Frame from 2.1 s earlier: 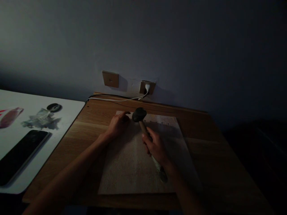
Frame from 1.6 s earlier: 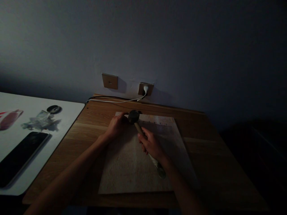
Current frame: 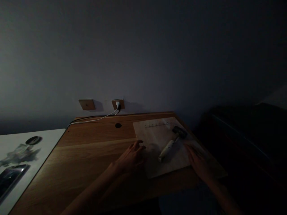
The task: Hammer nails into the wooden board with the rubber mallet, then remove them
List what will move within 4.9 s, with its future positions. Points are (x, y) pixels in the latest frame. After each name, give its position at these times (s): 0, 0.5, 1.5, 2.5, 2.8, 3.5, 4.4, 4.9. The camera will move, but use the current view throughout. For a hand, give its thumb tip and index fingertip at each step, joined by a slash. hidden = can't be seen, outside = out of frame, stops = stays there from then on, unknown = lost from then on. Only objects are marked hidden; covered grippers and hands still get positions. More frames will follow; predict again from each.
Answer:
rubber mallet: (173, 142) (180, 139) (133, 152) stops
wooden board: (166, 144) (172, 140) (131, 153) stops
left hand: (143, 160)/(146, 149) (155, 161)/(158, 151) (109, 133)/(114, 132) (116, 131)/(115, 132) (111, 122)/(110, 126) (119, 123)/(118, 126) (123, 124)/(127, 126) (124, 127)/(128, 132)

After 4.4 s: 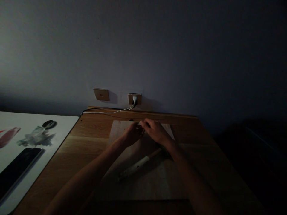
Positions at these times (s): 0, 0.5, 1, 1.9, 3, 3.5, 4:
rubber mallet: (148, 158) (148, 158) (148, 158) (104, 148) (148, 163) (117, 150) (71, 162)
wooden board: (143, 156) (143, 156) (143, 156) (106, 148) (142, 161) stops
left hand: (139, 123)/(142, 126) (140, 127)/(143, 133) (111, 151)/(114, 147) (71, 159)/(70, 149) (138, 177)/(138, 170) (105, 172)/(113, 164) (67, 185)/(70, 182)
right hand: (140, 122)/(145, 129) (148, 127)/(144, 126) (178, 156)/(175, 149) (138, 156)/(138, 148) (151, 161)/(151, 159) (162, 160)/(161, 159) (135, 141)/(130, 144)

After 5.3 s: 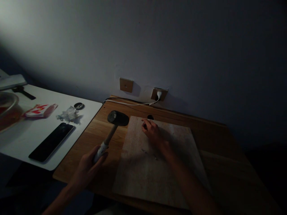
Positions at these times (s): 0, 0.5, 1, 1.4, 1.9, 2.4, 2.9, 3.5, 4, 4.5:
rubber mallet: (109, 137) (131, 132) (125, 133) (127, 134) (126, 135) (136, 133) (135, 132) (133, 133) (134, 134) (138, 133)
left hand: (107, 154)/(107, 152) (124, 144)/(124, 143) (121, 148)/(118, 148) (122, 149)/(119, 149) (121, 149)/(120, 149) (130, 145)/(130, 144) (130, 145)/(128, 144) (128, 147)/(125, 148) (129, 146)/(127, 146) (133, 146)/(132, 144)
right hand: (144, 126)/(139, 121) (145, 131)/(146, 118) (144, 155)/(139, 153) (151, 128)/(146, 121) (149, 126)/(143, 119) unknown

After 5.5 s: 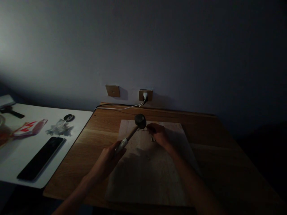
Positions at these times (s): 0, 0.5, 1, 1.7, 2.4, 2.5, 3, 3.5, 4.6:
rubber mallet: (129, 137) (129, 138) (134, 136) (131, 137) (131, 138) (132, 137) (142, 137) (138, 137) (149, 136)
left hand: (124, 150)/(124, 148) (124, 150)/(125, 148) (129, 148)/(129, 146) (126, 149)/(126, 147) (126, 150)/(126, 148) (127, 150)/(127, 148) (137, 148)/(137, 145) (134, 150)/(133, 147) (143, 148)/(143, 145)
right hand: (149, 129)/(146, 128) (150, 131)/(147, 130) (150, 131)/(149, 121) (157, 130)/(155, 129) (154, 131)/(149, 124) (154, 131)/(149, 123) (162, 134)/(160, 132) (162, 136)/(157, 133) (167, 132)/(166, 124)

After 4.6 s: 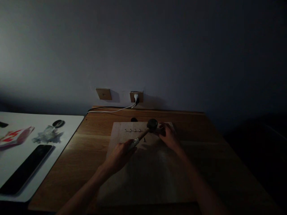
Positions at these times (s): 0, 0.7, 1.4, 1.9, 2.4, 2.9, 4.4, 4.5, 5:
rubber mallet: (140, 137) (132, 137) (132, 139) (132, 139) (143, 136) (140, 134) (153, 136) (152, 136) (148, 159)
left hand: (135, 149)/(135, 147) (128, 149)/(128, 148) (128, 151)/(128, 150) (128, 152)/(128, 150) (138, 147)/(138, 145) (136, 147)/(135, 143) (149, 146)/(149, 144) (147, 148)/(148, 145) (128, 175)/(143, 159)
right hand: (159, 132)/(157, 124) (157, 134)/(152, 133) (157, 131)/(155, 130) (157, 131)/(154, 130) (160, 132)/(159, 123) (143, 161)/(137, 161) (168, 133)/(171, 124) (171, 134)/(174, 125) (182, 147)/(183, 140)

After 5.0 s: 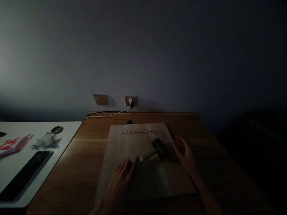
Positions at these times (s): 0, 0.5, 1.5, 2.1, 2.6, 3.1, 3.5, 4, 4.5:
rubber mallet: (144, 158) (144, 159) (200, 152) (155, 154) (147, 156) stops
wooden board: (141, 157) (141, 158) (189, 151) (150, 153) (144, 155) stops
small metal nail: (122, 133) (122, 133) (166, 128) (132, 129) hidden hidden hidden hidden hidden
small metal nail: (126, 133) (126, 133) (171, 127) (137, 129) hidden hidden hidden hidden hidden
small metal nail: (130, 132) (130, 132) (175, 128) (141, 129) hidden hidden hidden hidden hidden
small metal nail: (135, 132) (135, 132) (179, 127) (145, 128) hidden hidden hidden hidden hidden
small metal nail: (140, 131) (140, 131) (184, 127) (150, 129) hidden hidden hidden hidden hidden
small metal nail: (147, 131) (147, 131) (189, 128) (156, 129) hidden hidden hidden hidden hidden
small metal nail: (151, 131) (151, 131) (192, 127) (161, 128) hidden hidden hidden hidden hidden
small metal nail: (157, 131) (157, 131) (198, 127) (166, 129) hidden hidden hidden hidden hidden
left hand: (125, 175)/(138, 158) (111, 171)/(112, 158) (167, 178)/(171, 162) (117, 169)/(125, 160) (123, 133)/(126, 129) (124, 121)/(126, 123) (131, 130)/(131, 129) (129, 120)/(130, 124) (136, 126)/(134, 127)
right hand: (174, 144)/(175, 138) (170, 167)/(168, 158) (228, 162)/(228, 159) (189, 166)/(190, 161) (159, 129)/(158, 128) unknown

